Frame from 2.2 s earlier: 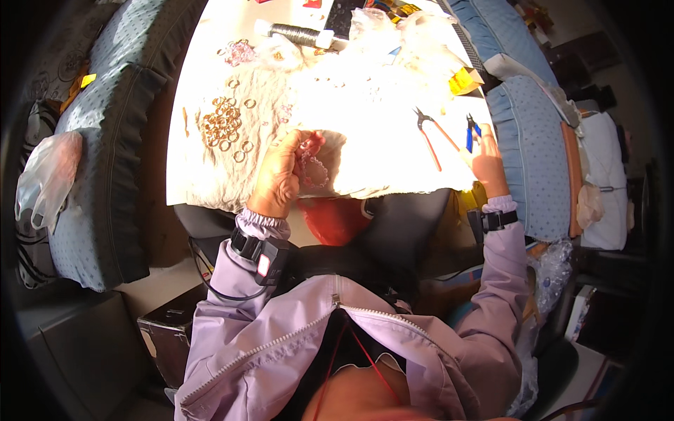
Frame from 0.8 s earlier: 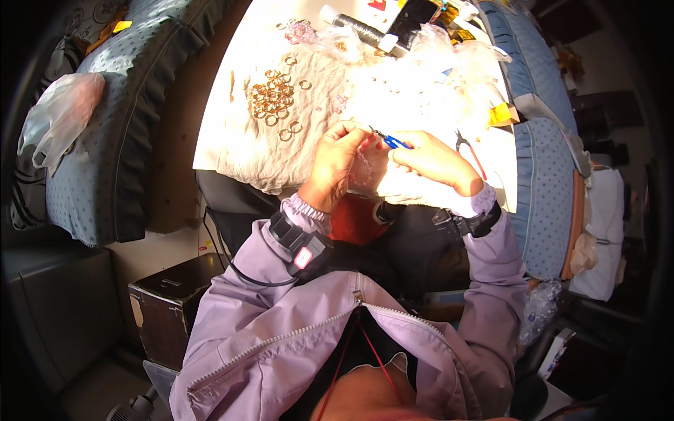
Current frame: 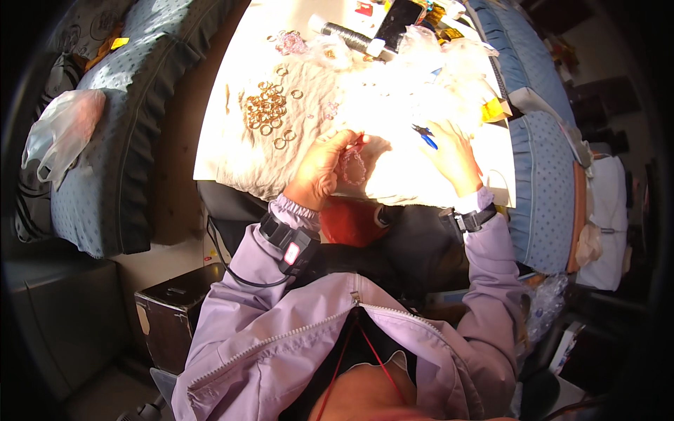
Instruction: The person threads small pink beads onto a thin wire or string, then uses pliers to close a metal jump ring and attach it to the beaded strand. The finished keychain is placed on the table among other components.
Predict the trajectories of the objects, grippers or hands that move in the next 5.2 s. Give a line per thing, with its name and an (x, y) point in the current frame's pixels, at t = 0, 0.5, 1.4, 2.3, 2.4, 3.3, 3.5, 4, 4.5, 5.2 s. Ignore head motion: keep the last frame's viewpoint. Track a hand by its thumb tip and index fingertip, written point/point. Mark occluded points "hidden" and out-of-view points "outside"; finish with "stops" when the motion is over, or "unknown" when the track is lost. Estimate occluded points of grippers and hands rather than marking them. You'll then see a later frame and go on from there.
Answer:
pink beaded loop: (353, 166) (363, 173) (363, 163) (361, 156) stops
gold metal key ring: (297, 94) (297, 94) (297, 94) (297, 94) (297, 94) (299, 86) (332, 100) (344, 116) (348, 120) (349, 130)
left hand: (352, 131)/(359, 131) (358, 135)/(370, 136) (351, 135)/(361, 137) (323, 142)/(326, 137) (314, 137)/(318, 133) (299, 87)/(296, 89) (325, 101)/(326, 101) (336, 118)/(338, 111) (341, 120)/(341, 112) (350, 130)/(350, 127)
right hand: (421, 135)/(426, 118) (370, 132)/(367, 134) (367, 125)/(362, 131) (370, 123)/(369, 122) (370, 123)/(370, 122) (364, 125)/(366, 124) (361, 125)/(362, 125) (355, 129)/(359, 128) stops

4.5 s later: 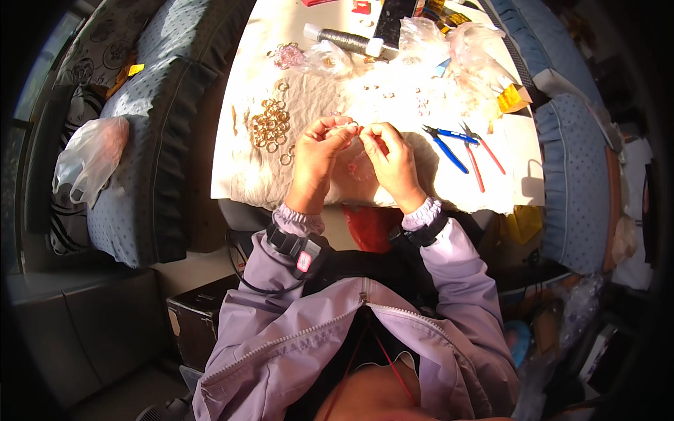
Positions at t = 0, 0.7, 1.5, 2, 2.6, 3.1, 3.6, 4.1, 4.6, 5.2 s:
gold metal key ring: (352, 128) (353, 139) (345, 146) (344, 147) (357, 167) (358, 174) (363, 176) (368, 178) (352, 164) (344, 159)
left hand: (346, 128)/(346, 120) (356, 138)/(357, 134) (349, 146)/(347, 145) (351, 148)/(350, 149) (361, 167)/(360, 164) (361, 176)/(364, 172) (365, 180)/(372, 181) (369, 174)/(375, 178) (352, 160)/(360, 160) (344, 155)/(349, 152)
right hand: (363, 136)/(367, 133) (363, 138)/(367, 134) (392, 131)/(398, 131) (402, 132)/(406, 130) (370, 162)/(373, 157) (366, 179)/(367, 166) (375, 189)/(366, 172) (375, 184)/(370, 165) (468, 164)/(496, 147) (477, 169)/(499, 153)

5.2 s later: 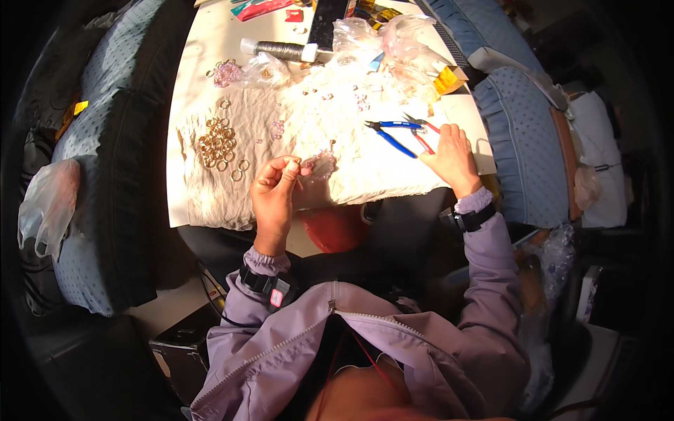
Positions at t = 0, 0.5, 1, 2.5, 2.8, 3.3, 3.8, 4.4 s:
red-handled pliers: (421, 132) (430, 142) (352, 177) (332, 179) (332, 181) (336, 188) (341, 191) (341, 190)
gold metal key ring: (294, 165) (301, 167) (307, 178) (292, 169) (293, 175) (298, 180) (304, 181) (304, 179)
left hand: (293, 161)/(297, 158) (300, 165)/(308, 164) (304, 179)/(312, 178) (291, 170)/(296, 162) (291, 173)/(297, 170) (297, 182)/(300, 177) (305, 186)/(308, 180) (304, 186)/(309, 178)
right hand: (424, 152)/(443, 133) (435, 162)/(440, 138) (379, 192)/(368, 149) (361, 195)/(349, 147) (363, 197)/(348, 149) (365, 203)/(345, 154) (368, 204)/(354, 155) (370, 204)/(355, 156)

